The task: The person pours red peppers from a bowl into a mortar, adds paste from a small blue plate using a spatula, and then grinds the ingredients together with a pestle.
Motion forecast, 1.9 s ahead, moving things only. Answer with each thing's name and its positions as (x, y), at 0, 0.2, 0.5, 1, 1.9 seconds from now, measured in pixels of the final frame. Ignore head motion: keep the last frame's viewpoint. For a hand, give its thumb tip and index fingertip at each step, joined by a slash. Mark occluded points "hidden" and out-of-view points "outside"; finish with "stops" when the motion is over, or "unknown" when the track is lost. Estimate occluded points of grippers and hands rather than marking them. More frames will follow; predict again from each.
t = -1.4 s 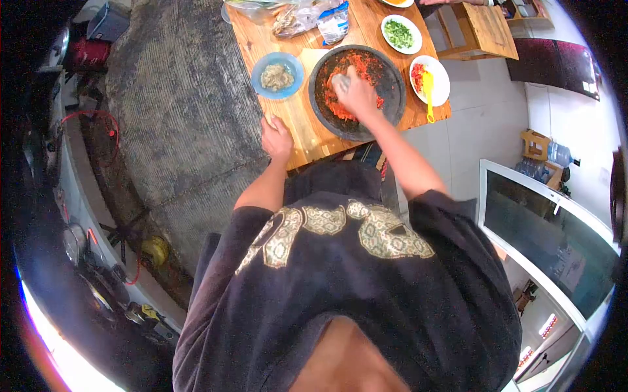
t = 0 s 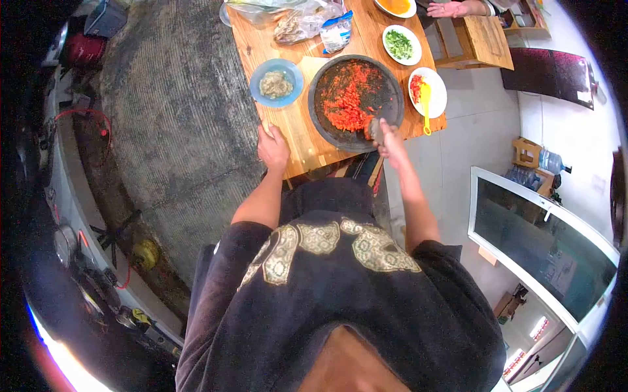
gray stone pestle: (376, 130) (362, 114) (363, 128) (345, 127) (370, 119)
right hand: (383, 117)/(378, 131) (371, 105)/(363, 117) (367, 118)/(371, 129) (341, 131)/(353, 119) (365, 121)/(377, 113)

